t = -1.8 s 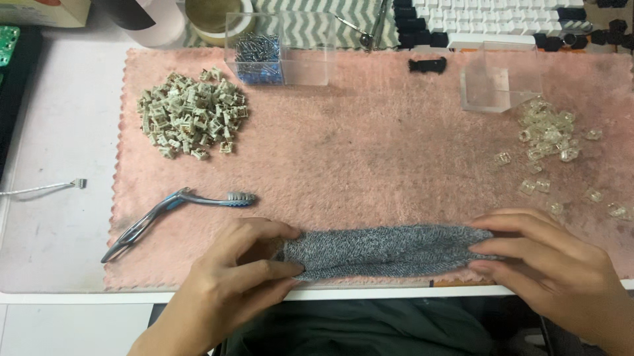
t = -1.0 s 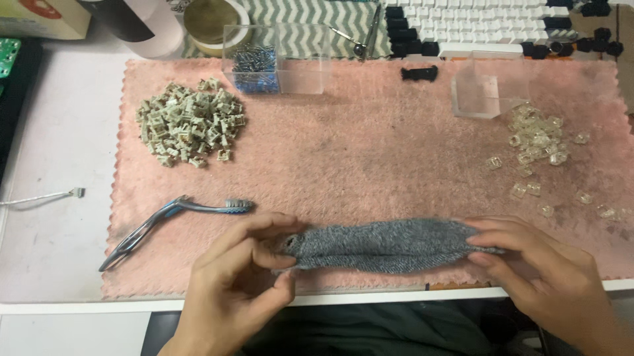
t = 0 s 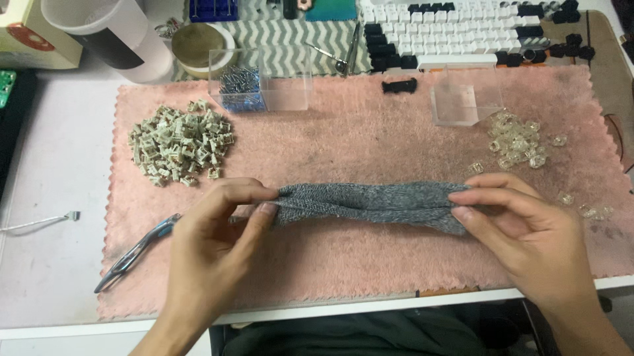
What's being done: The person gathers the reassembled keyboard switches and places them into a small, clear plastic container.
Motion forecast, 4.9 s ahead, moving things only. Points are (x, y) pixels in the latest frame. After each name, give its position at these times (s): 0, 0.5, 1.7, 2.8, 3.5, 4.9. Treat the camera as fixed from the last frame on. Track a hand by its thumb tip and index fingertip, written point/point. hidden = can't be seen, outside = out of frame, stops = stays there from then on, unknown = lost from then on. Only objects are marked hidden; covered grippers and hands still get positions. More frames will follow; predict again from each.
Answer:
gray knitted cloth: (367, 204) (367, 217) (362, 223) (366, 214) (360, 214) (359, 163)
left hand: (271, 210)/(274, 199) (297, 224)/(286, 192) (280, 231)/(273, 238) (272, 221)/(267, 212) (259, 223)/(258, 196) (242, 196)/(249, 184)
right hand: (458, 217)/(453, 200) (431, 234)/(438, 185) (453, 221)/(475, 241) (456, 233)/(453, 217) (465, 233)/(459, 208) (486, 159)/(477, 139)

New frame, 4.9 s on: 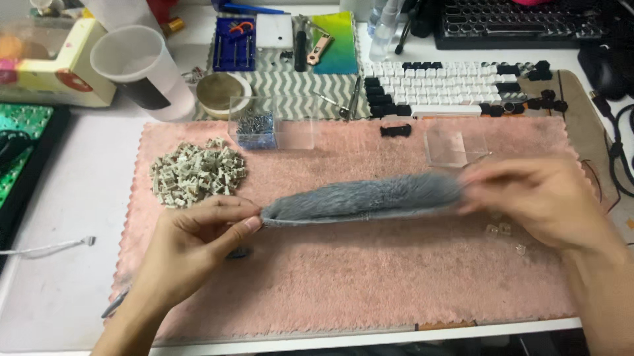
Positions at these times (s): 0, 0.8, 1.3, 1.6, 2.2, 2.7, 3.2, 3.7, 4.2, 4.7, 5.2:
gray knitted cloth: (363, 200) (361, 203) (352, 205) (382, 210) (352, 177) (351, 235) (352, 172) (357, 241) (354, 195) (350, 199) (360, 202)
left hand: (255, 226)/(262, 216) (258, 224)/(260, 211) (250, 226)/(250, 216) (253, 221)/(257, 211) (249, 218)/(251, 207) (258, 213)/(260, 205) (267, 211)/(269, 202) (257, 208)/(257, 199) (238, 223)/(237, 210) (222, 220)/(217, 206) (248, 232)/(249, 221)
right hand: (475, 199)/(467, 182) (468, 211)/(457, 198) (475, 211)/(465, 193) (502, 193)/(496, 192) (461, 213)/(446, 197) (457, 219)/(446, 215) (437, 215)/(423, 213) (458, 224)/(447, 211) (464, 214)/(462, 195) (480, 203)/(478, 188) (476, 208)/(469, 189)

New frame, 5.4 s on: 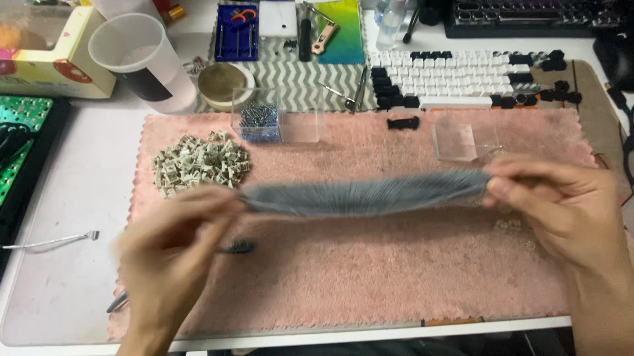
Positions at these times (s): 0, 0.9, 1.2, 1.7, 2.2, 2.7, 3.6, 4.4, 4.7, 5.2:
gray knitted cloth: (365, 195) (360, 202) (379, 181) (366, 220) (370, 165) (364, 216) (370, 235) (360, 210) (366, 226) (363, 216)
left hand: (238, 213)/(234, 207) (271, 220)/(275, 215) (272, 209)/(268, 204) (284, 228)/(289, 217) (277, 216)/(275, 201) (280, 223)/(283, 212) (270, 247)/(272, 250) (290, 217)/(292, 208) (306, 277)/(287, 276) (316, 213)/(314, 195)
right hand: (495, 192)/(494, 173) (449, 211)/(442, 197) (490, 177)/(494, 165) (458, 227)/(448, 210) (473, 190)/(470, 180) (456, 223)/(446, 205) (473, 223)/(462, 213) (430, 241)/(417, 205) (425, 280)/(427, 266) (409, 214)/(401, 194)

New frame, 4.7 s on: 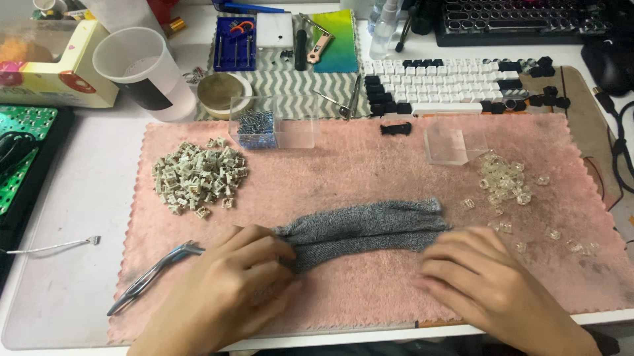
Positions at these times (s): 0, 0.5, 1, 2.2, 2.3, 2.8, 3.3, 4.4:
gray knitted cloth: (362, 232) (359, 223) (357, 213) (351, 210) stops
bunch of clear switch housings: hidden (359, 214) (359, 214) (359, 214) (358, 214) (362, 211) (360, 211) (342, 204)
left hand: (303, 282)/(284, 281) (313, 220)/(311, 203) (312, 235)/(304, 170) (319, 212)/(323, 195) (323, 218)/(324, 191) (361, 247)/(346, 168) (360, 237)/(356, 179) (165, 68)/(42, 30)
right hand: (419, 286)/(421, 272) (403, 221)/(396, 201) (399, 197)/(392, 170) (403, 203)/(394, 183) (392, 210)/(379, 192) (350, 226)/(349, 171) (346, 220)/(352, 197) (335, 223)/(325, 184)

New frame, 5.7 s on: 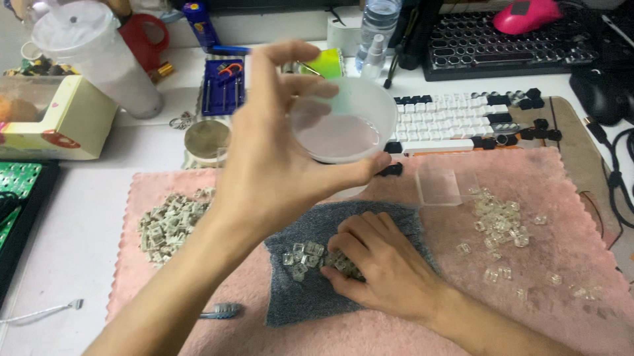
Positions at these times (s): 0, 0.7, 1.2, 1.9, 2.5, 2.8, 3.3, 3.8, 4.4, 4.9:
translucent plastic cup with black label: (342, 133) (356, 159) (359, 160) (356, 167) stops
bunch of clear switch housings: (325, 260) (324, 259) (321, 258) (318, 260) (309, 268) (306, 266) (317, 260) hidden hidden hidden
left hand: (379, 164)/(310, 64) (378, 186)/(352, 105) (375, 190)/(349, 101) (296, 278)/(273, 221) (331, 282)/(319, 242) (318, 276)/(309, 251) (334, 276)/(310, 253) (326, 243)/(306, 238) (340, 223)/(325, 224) (379, 250)/(367, 253)
right hand: (323, 269)/(334, 251) (322, 270)/(337, 253) (332, 264)/(339, 250) (331, 266)/(331, 249) (334, 154)/(355, 159) (327, 132)/(352, 148) (310, 129)/(344, 153) (384, 243)/(376, 223) (403, 269)/(385, 247) (387, 271)/(383, 238)

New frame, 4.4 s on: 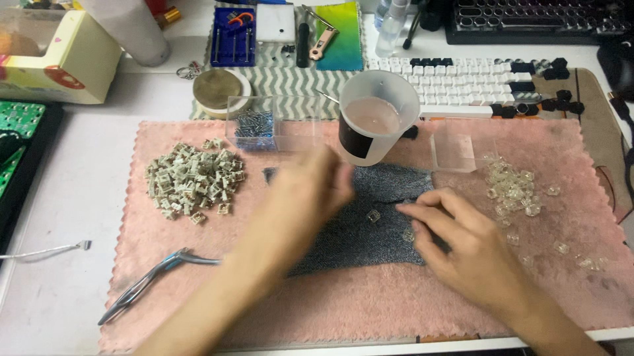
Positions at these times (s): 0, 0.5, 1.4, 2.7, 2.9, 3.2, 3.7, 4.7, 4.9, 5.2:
gray knitted cloth: (355, 220) (355, 220) (355, 220) (355, 220) (355, 220) (355, 220) (357, 224) (375, 248) stops
left hand: (354, 177)/(338, 178) (391, 208)/(378, 210) (394, 232)/(380, 233) (436, 81)/(395, 91) (428, 89)/(392, 95) (408, 92)/(401, 88) (388, 150)/(409, 63) (349, 46)/(370, 52) (397, 106)/(386, 42) (389, 149)/(398, 34)
right hand: (415, 226)/(398, 204) (396, 230)/(395, 197) (413, 236)/(414, 219) (426, 237)/(418, 221) (427, 249)/(422, 228) (427, 254)/(425, 227) (432, 267)/(418, 250) (474, 273)/(456, 245) (479, 202)/(462, 186) (406, 125)/(405, 115)

